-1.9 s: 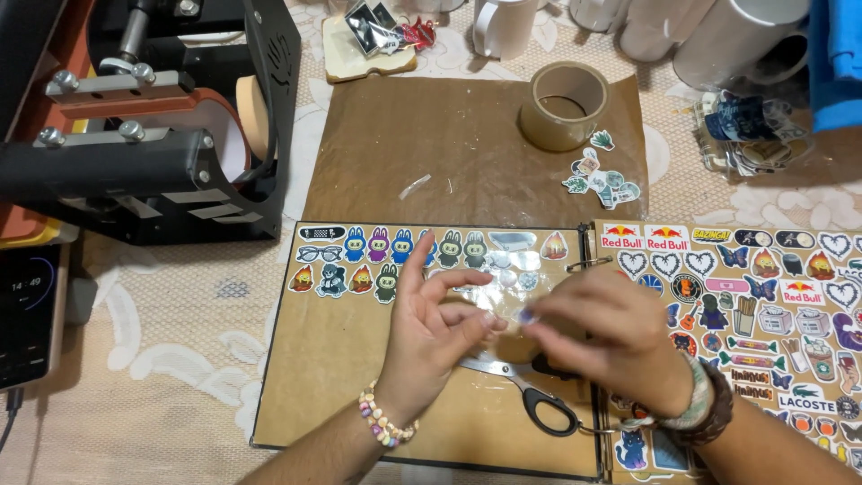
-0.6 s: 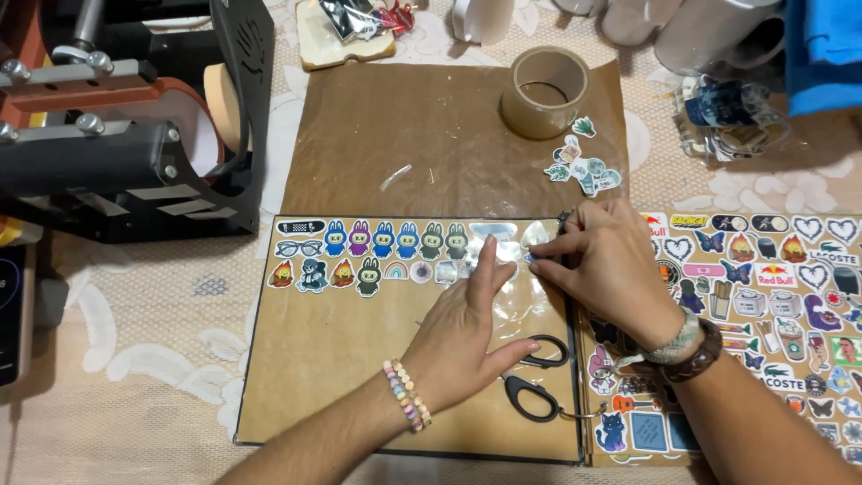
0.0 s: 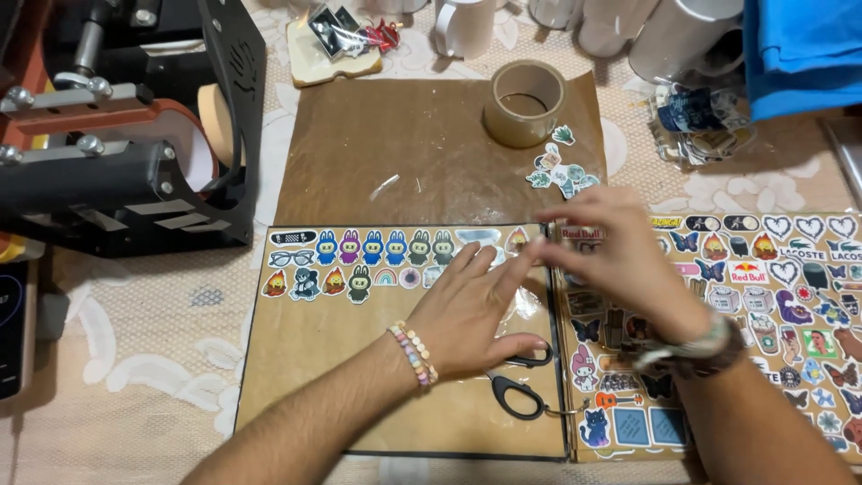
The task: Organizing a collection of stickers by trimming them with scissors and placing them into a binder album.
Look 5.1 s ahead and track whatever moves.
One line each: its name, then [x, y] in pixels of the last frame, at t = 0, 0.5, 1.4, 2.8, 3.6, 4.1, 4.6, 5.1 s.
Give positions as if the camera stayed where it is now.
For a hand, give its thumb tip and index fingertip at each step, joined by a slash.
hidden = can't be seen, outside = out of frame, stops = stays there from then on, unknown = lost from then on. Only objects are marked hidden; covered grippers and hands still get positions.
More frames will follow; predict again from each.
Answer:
small tapered white-backed sticker: [550, 155] [550, 155] [560, 143] [500, 424] [502, 432] [495, 445] [494, 366] [520, 326]
left hand: [544, 349]/[535, 235] [451, 254]/[453, 245] [427, 265]/[435, 256] [478, 462]/[488, 448] [486, 442]/[491, 435] [457, 451]/[478, 429] [498, 379]/[466, 305] [516, 374]/[489, 291]
right hand: [532, 252]/[533, 221] [586, 176]/[585, 169] [565, 150]/[563, 133] [547, 445]/[521, 430] [530, 441]/[534, 440] [519, 446]/[532, 439] [539, 381]/[510, 354] [533, 323]/[525, 324]

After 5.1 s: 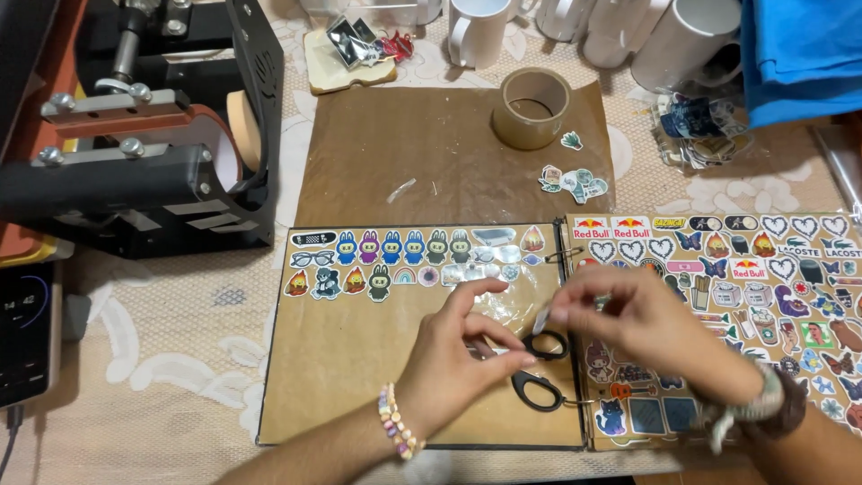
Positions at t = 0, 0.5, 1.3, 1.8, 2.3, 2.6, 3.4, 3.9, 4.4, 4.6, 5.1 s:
small tapered white-backed sticker: [541, 319] [530, 265] [526, 273] stops
left hand: [536, 366]/[508, 287] [528, 338]/[516, 279] [535, 351]/[523, 286] [540, 339]/[530, 284] [324, 253]/[329, 257] [234, 254]/[216, 228] [264, 287]/[261, 295] [490, 309]/[490, 307] [505, 299]/[504, 292] [504, 287]/[504, 282] [509, 287]/[510, 279]
right hand: [552, 317]/[544, 319] [532, 255]/[542, 264] [533, 269]/[537, 270] [586, 246]/[597, 247] [576, 253]/[580, 248] [581, 251]/[589, 248] [630, 250]/[639, 244] [566, 271]/[558, 262] [549, 291]/[542, 282] [551, 283]/[547, 278] [554, 274]/[548, 272]

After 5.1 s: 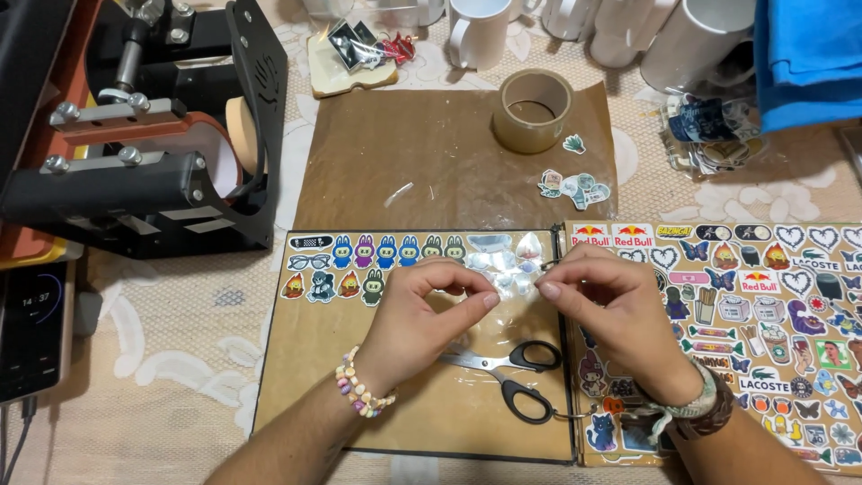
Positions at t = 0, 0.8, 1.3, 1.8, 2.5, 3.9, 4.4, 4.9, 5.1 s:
thin clear tape strip: [517, 288] hidden hidden hidden hidden [560, 323] [564, 320] [563, 330] [566, 334]
left hand: [492, 296]/[493, 289] [461, 288]/[458, 285] [510, 355]/[528, 391] [517, 371]/[524, 363] [513, 362]/[521, 363] [534, 322]/[539, 303] [537, 331]/[540, 309] [530, 326]/[540, 308] [530, 334]/[538, 315]
right hand: [539, 284]/[534, 282] [586, 295]/[580, 286] [586, 326]/[581, 331] [586, 321]/[581, 323] [585, 327]/[578, 330] [590, 334]/[593, 332] [598, 333]/[594, 328] [596, 365]/[592, 343] [625, 374]/[594, 346]

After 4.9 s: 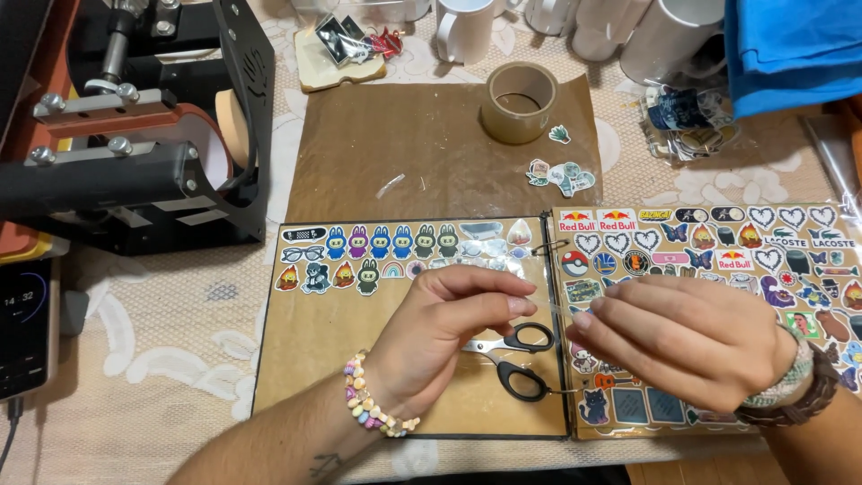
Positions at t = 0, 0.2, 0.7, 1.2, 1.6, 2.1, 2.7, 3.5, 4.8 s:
black-handled scissors: [489, 346] [489, 346] [489, 346] [489, 346] [489, 346] [489, 346] [489, 346] [485, 348] [541, 324]
thin clear tape strip: [555, 310] [558, 313] [548, 319] [562, 327] [558, 297] [547, 298] [542, 296] [515, 277] [498, 261]
left hand: [523, 307]/[531, 290] [523, 315]/[530, 297] [527, 340]/[508, 258] [542, 330]/[545, 321] [537, 312]/[535, 296] [525, 302]/[533, 303] [538, 314]/[540, 288] [509, 290]/[510, 275] [489, 268]/[498, 259]
right hand: [587, 340]/[582, 319] [615, 347]/[585, 322] [596, 336]/[588, 328] [577, 334]/[583, 328] [560, 339]/[589, 290] [567, 318]/[567, 301] [549, 307]/[549, 292] [509, 378]/[507, 362] [522, 385]/[542, 359]

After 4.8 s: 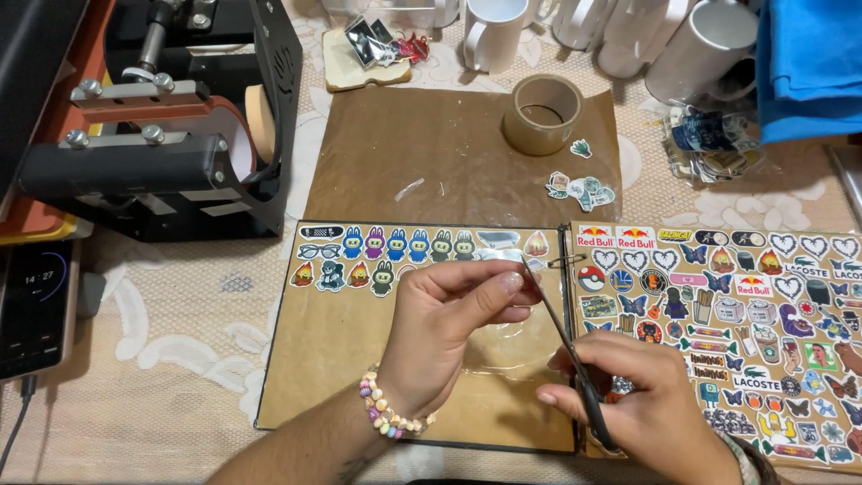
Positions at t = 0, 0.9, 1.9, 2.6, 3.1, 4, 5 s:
black-handled scissors: [564, 339] [558, 332] [495, 374] stops
pinkish squarish sticker: [558, 181] [558, 181] [558, 181] [558, 167] [630, 210] [555, 387] [550, 410]
left hand: [516, 280]/[525, 272] [504, 267]/[509, 244] [376, 253]/[337, 216] [381, 252]/[354, 221] [399, 263]/[368, 225] [498, 452]/[513, 417] [544, 402]/[474, 346]
right hand: [539, 399]/[560, 374] [559, 347]/[571, 333] [608, 180]/[602, 177] [562, 172]/[554, 160] [639, 226]/[646, 216] [599, 403]/[575, 386] [578, 418]/[557, 401]

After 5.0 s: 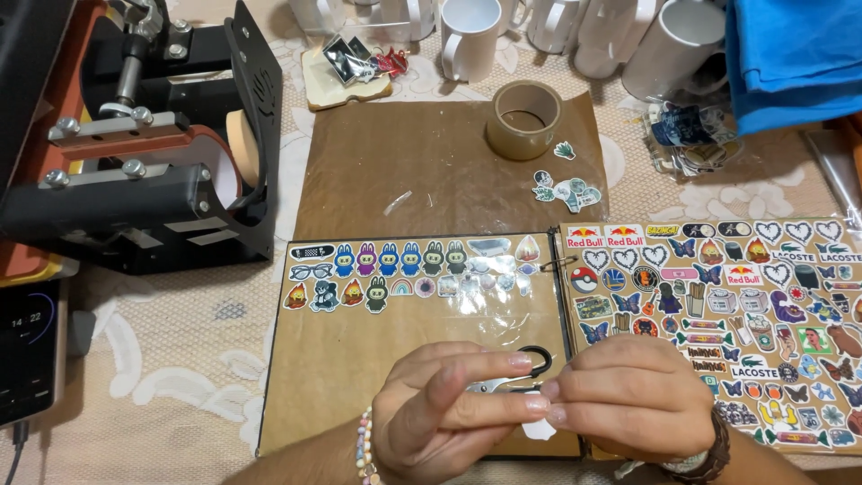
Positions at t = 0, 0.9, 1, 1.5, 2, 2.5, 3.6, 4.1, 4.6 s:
black-handled scissors: [493, 385] [493, 385] [493, 385] [493, 385] [493, 385] [493, 385] [525, 294] [527, 292] [537, 293]
pinkish squarish sticker: [540, 422] [562, 290] [569, 271] [542, 286] stops
left hand: [536, 412]/[458, 365] [506, 316]/[451, 236] [504, 310]/[462, 229] [533, 341]/[528, 251] [540, 357]/[537, 258] [511, 281]/[515, 224] [461, 345]/[465, 323] [468, 347]/[470, 329] [469, 350]/[457, 333]
right hand: [571, 426]/[550, 410] [562, 313]/[576, 288] [575, 292]/[578, 262] [549, 296]/[553, 276] [553, 299]/[552, 279] [556, 338]/[550, 319] [473, 347]/[488, 326] [484, 341]/[495, 328] [493, 338]/[503, 325]

